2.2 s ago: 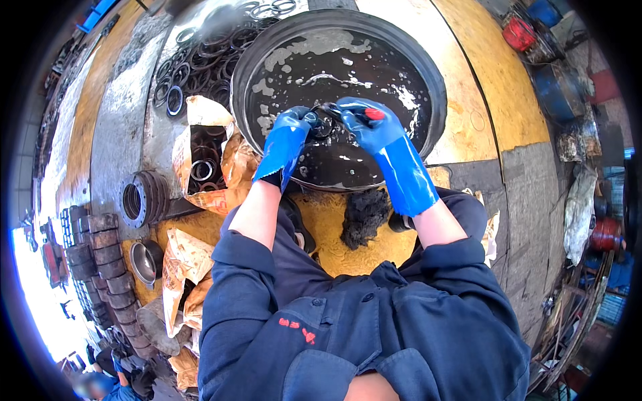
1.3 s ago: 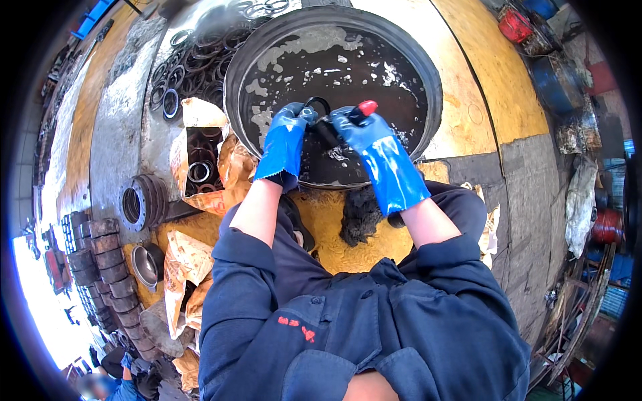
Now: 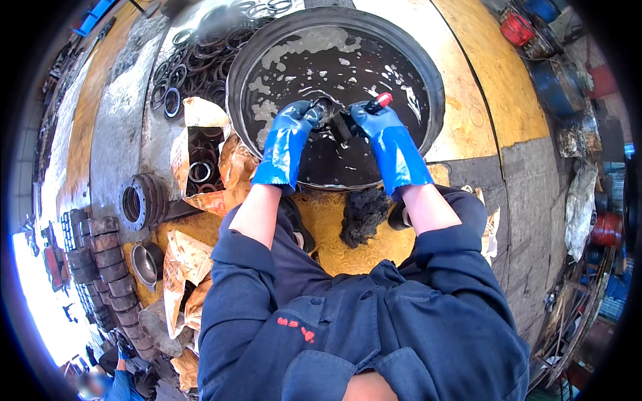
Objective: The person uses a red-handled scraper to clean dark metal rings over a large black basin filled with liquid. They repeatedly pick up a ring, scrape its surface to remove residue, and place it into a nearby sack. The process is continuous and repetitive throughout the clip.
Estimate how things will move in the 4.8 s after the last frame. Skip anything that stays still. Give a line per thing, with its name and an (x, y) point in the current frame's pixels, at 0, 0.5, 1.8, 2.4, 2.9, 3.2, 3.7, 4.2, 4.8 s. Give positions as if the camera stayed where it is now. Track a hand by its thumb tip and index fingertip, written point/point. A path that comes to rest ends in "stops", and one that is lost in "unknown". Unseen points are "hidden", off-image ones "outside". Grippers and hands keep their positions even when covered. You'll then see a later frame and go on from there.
red-handled scraper brush: (357, 116) (349, 128) (361, 122) (355, 120) (346, 125) (341, 124) (371, 116) (363, 114) (379, 147)
black metal ring: (321, 111) (335, 105) (322, 115) (326, 114) (322, 113) (311, 112) (318, 119) (321, 118) (341, 95)
left hand: (321, 111)/(317, 108) (319, 106)/(325, 103) (319, 114)/(320, 113) (324, 119)/(321, 116) (321, 114)/(320, 114) (309, 110)/(313, 112) (307, 121)/(317, 116) (326, 115)/(327, 113) (342, 118)/(345, 115)
right hand: (352, 110)/(354, 112) (344, 116)/(346, 121) (361, 115)/(360, 116) (348, 113)/(349, 117) (339, 124)/(338, 123) (335, 127)/(332, 121) (364, 111)/(362, 107) (358, 111)/(359, 111) (370, 145)/(372, 136)

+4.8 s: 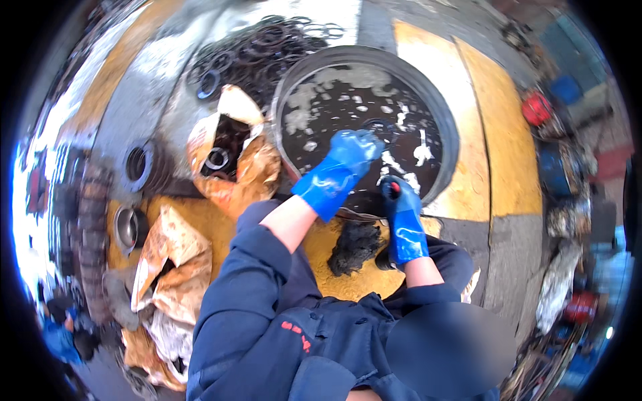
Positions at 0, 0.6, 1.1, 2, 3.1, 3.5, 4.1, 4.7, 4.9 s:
red-handled scraper brush: (392, 188) (389, 185) (384, 183) (384, 189) (387, 183) (393, 160) (381, 162) (352, 156) (368, 149)
black metal ring: (376, 133) (235, 119) hidden hidden hidden hidden hidden hidden hidden
reddish-brown metal ring: hidden hidden hidden hidden hidden (347, 155) (336, 155) (333, 156) (338, 152)
left hand: (370, 153)/(374, 151) (247, 126)/(242, 119) (310, 119)/(309, 113) (330, 176)/(328, 171) (336, 165)/(331, 163) (341, 154)/(344, 152) (334, 153)/(333, 151) (333, 151)/(335, 149) (339, 148)/(339, 145)
right hand: (386, 185)/(389, 178) (383, 182)/(387, 178) (382, 182)/(388, 176) (380, 187)/(386, 179) (378, 181)/(382, 178) (388, 155)/(386, 150) (370, 156)/(370, 154) (350, 151)/(352, 140) (362, 146)/(362, 142)

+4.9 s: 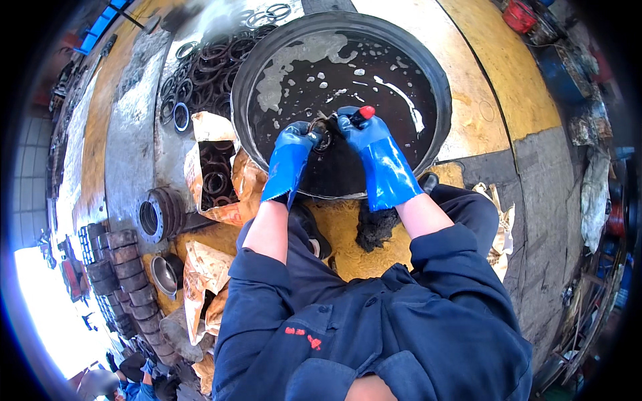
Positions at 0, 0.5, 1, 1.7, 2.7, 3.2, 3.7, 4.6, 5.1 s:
red-handled scraper brush: (348, 120) (368, 134) (351, 127) (369, 134) (376, 116) (377, 115) (354, 115) (357, 116) (368, 126)
reddish-brown metal ring: (319, 135) (315, 135) (319, 136) (321, 125) (320, 134) (328, 126) (317, 131) (320, 127) (316, 130)
right hand: (339, 121)/(339, 116) (354, 139)/(355, 134) (341, 132)/(335, 121) (355, 130)/(356, 136) (366, 112)/(366, 110) (361, 115)/(365, 119) (342, 119)/(341, 111) (346, 117)/(349, 119) (352, 128)/(356, 124)

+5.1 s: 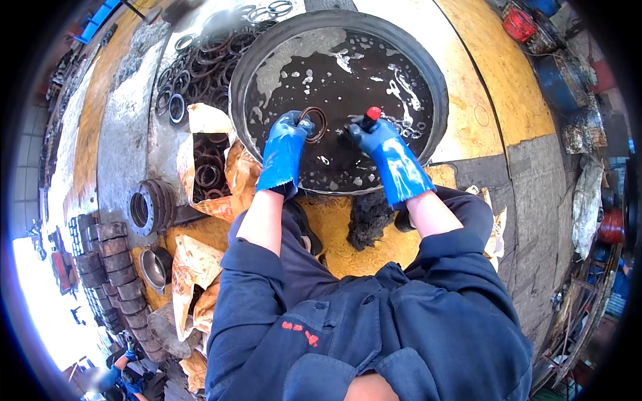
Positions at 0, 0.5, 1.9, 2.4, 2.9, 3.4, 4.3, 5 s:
red-handled scraper brush: (365, 123) (351, 121) (359, 126) (342, 138) (338, 120) (359, 121) (360, 120) (333, 136)
reddish-brown metal ring: (313, 125) (324, 120) (324, 110) (337, 138) (321, 129) (320, 118) (316, 118) (313, 118)
left hand: (310, 122)/(310, 118) (319, 122)/(317, 117) (316, 110)/(319, 106) (336, 142)/(337, 133) (313, 123)/(320, 120) (316, 116)/(317, 114) (314, 118)/(311, 112) (310, 119)/(315, 120)
right hand: (349, 125)/(353, 121) (338, 120)/(342, 126) (345, 120)/(349, 126) (350, 141)/(353, 132) (333, 122)/(329, 108) (349, 120)/(351, 122) (351, 116)/(351, 118) (328, 137)/(326, 128)

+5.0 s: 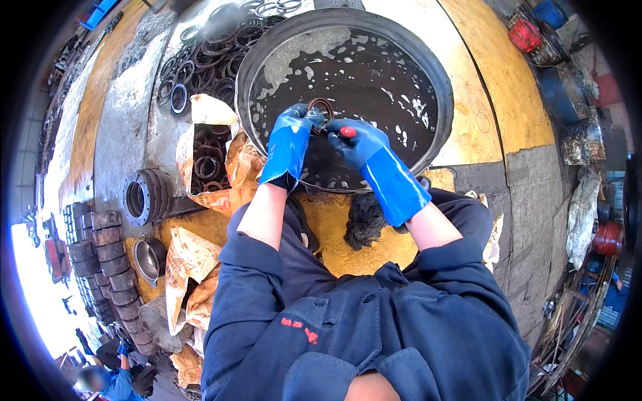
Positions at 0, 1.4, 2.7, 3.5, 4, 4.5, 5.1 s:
red-handled scraper brush: (339, 132) (365, 122) (363, 132) (373, 114) (371, 104) (361, 128) (357, 130)
reddish-brown metal ring: (319, 113) (318, 116) (324, 114) (322, 116) (325, 117) (329, 101) (343, 128)
left hand: (317, 114)/(321, 115) (320, 113)/(317, 110) (316, 113)/(322, 113) (316, 118)/(322, 118) (321, 118)/(321, 118) (320, 105)/(323, 103) (334, 132)/(336, 119)
right hand: (334, 133)/(332, 124) (352, 123)/(353, 122) (357, 131)/(362, 122) (366, 111)/(365, 109) (360, 97)/(359, 94) (361, 111)/(360, 122) (355, 136)/(357, 125)

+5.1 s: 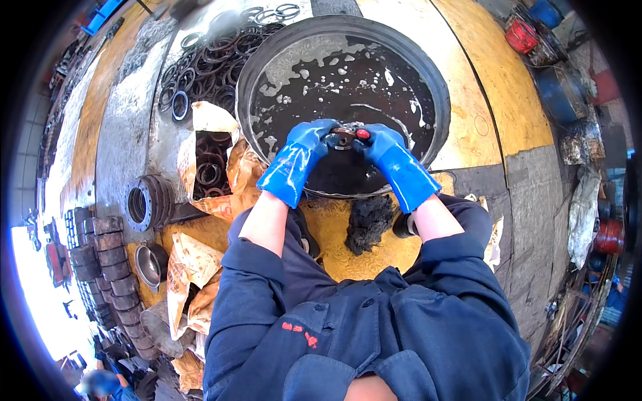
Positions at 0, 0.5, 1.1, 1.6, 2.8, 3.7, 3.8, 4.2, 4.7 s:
red-handled scraper brush: (356, 136) (338, 141) (358, 131) (383, 155) (374, 157) (354, 164) (370, 160) (352, 159) (359, 157)
reddish-brown metal ring: (342, 134) (320, 129) (333, 119) (322, 113) hidden hidden hidden hidden hidden
left hand: (333, 139)/(335, 125) (317, 131)/(314, 128) (325, 122)/(320, 116) (316, 112)/(318, 113) (204, 129)/(199, 124) (284, 148)/(277, 146) (319, 151)/(310, 146) (312, 167)/(306, 159) (330, 157)/(328, 144)
right hand: (354, 142)/(356, 131) (340, 147)/(330, 138) (358, 119)/(355, 120) (375, 153)/(375, 142) (371, 155)/(374, 148) (355, 165)/(359, 160) (371, 160)/(376, 157) (356, 162)/(361, 159) (365, 161)/(369, 156)

